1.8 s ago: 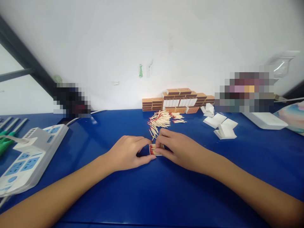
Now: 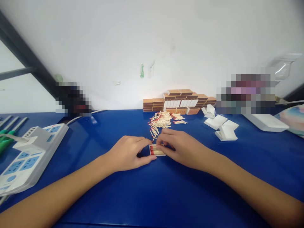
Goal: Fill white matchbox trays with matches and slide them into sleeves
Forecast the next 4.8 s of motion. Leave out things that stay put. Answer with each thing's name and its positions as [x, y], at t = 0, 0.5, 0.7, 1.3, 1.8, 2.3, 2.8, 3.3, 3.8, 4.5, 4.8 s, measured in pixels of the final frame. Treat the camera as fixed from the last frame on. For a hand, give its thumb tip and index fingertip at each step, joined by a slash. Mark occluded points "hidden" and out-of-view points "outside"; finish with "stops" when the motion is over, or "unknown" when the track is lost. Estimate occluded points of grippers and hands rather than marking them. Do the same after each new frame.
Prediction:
right hand: [160, 145]/[160, 149] [161, 145]/[161, 148] [160, 145]/[161, 149] [160, 145]/[162, 149] [160, 145]/[162, 150] [160, 145]/[162, 150] [160, 145]/[162, 150] [161, 141]/[162, 144] [169, 130]/[172, 131] [165, 131]/[166, 126] [163, 132]/[164, 131]

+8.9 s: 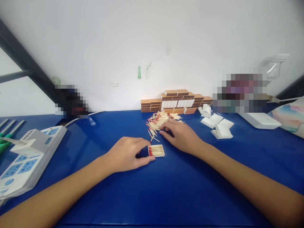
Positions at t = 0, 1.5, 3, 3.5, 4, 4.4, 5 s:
white matchbox tray with matches: [156, 151] [156, 150] [158, 154] [160, 156] [158, 152] [155, 147] [152, 143]
red-tipped match: [156, 140] [157, 138] hidden hidden hidden [156, 133] [162, 134]
left hand: [153, 158]/[151, 148] [153, 158]/[151, 148] [155, 161]/[151, 152] [155, 158]/[151, 149] [154, 159]/[151, 149] [152, 153]/[149, 145] [150, 149]/[146, 142]
right hand: [162, 132]/[163, 132] [160, 136]/[164, 138] [156, 135]/[159, 138] [156, 132]/[160, 135] [157, 131]/[159, 133] [158, 132]/[161, 134] [166, 133]/[170, 136]

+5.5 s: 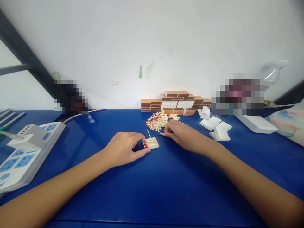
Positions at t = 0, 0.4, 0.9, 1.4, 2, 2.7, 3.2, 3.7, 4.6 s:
red-tipped match: [161, 134] [161, 134] [161, 134] [161, 134] [161, 134] [155, 136] [152, 144] [153, 147] hidden
left hand: [149, 149]/[145, 142] [149, 149]/[145, 142] [149, 149]/[145, 142] [148, 149]/[146, 142] [148, 149]/[145, 142] [148, 149]/[144, 142] [151, 153]/[147, 144] stops
right hand: [165, 132]/[168, 135] [164, 133]/[168, 136] [164, 133]/[168, 135] [164, 133]/[168, 136] [164, 133]/[168, 136] [158, 136]/[162, 138] [156, 141]/[159, 144] [154, 146]/[157, 148] [157, 143]/[159, 146]

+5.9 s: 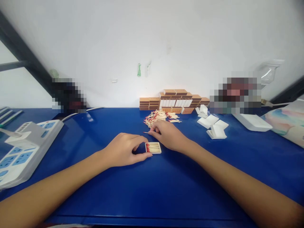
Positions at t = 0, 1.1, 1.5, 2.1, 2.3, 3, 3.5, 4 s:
white matchbox tray with matches: [153, 148] [151, 145] [151, 143] [150, 143] [151, 143] [150, 142] [147, 133] [144, 127]
brown matchbox sleeve: hidden [202, 99] [202, 99] [202, 99] [202, 99] [205, 98] [206, 84] [154, 120]
red-tipped match: [148, 132] [156, 131] [152, 137] [155, 132] stops
left hand: [150, 155]/[149, 146] [149, 151]/[147, 142] [148, 149]/[145, 141] [147, 149]/[146, 141] [147, 149]/[146, 141] [148, 149]/[145, 141] [145, 140]/[141, 132] [143, 134]/[139, 126]
right hand: [150, 131]/[153, 134] [161, 129]/[165, 132] [154, 136]/[156, 138] [159, 129]/[162, 132] [158, 131]/[162, 132] [199, 92]/[200, 96] [206, 84]/[208, 93] [159, 117]/[167, 127]

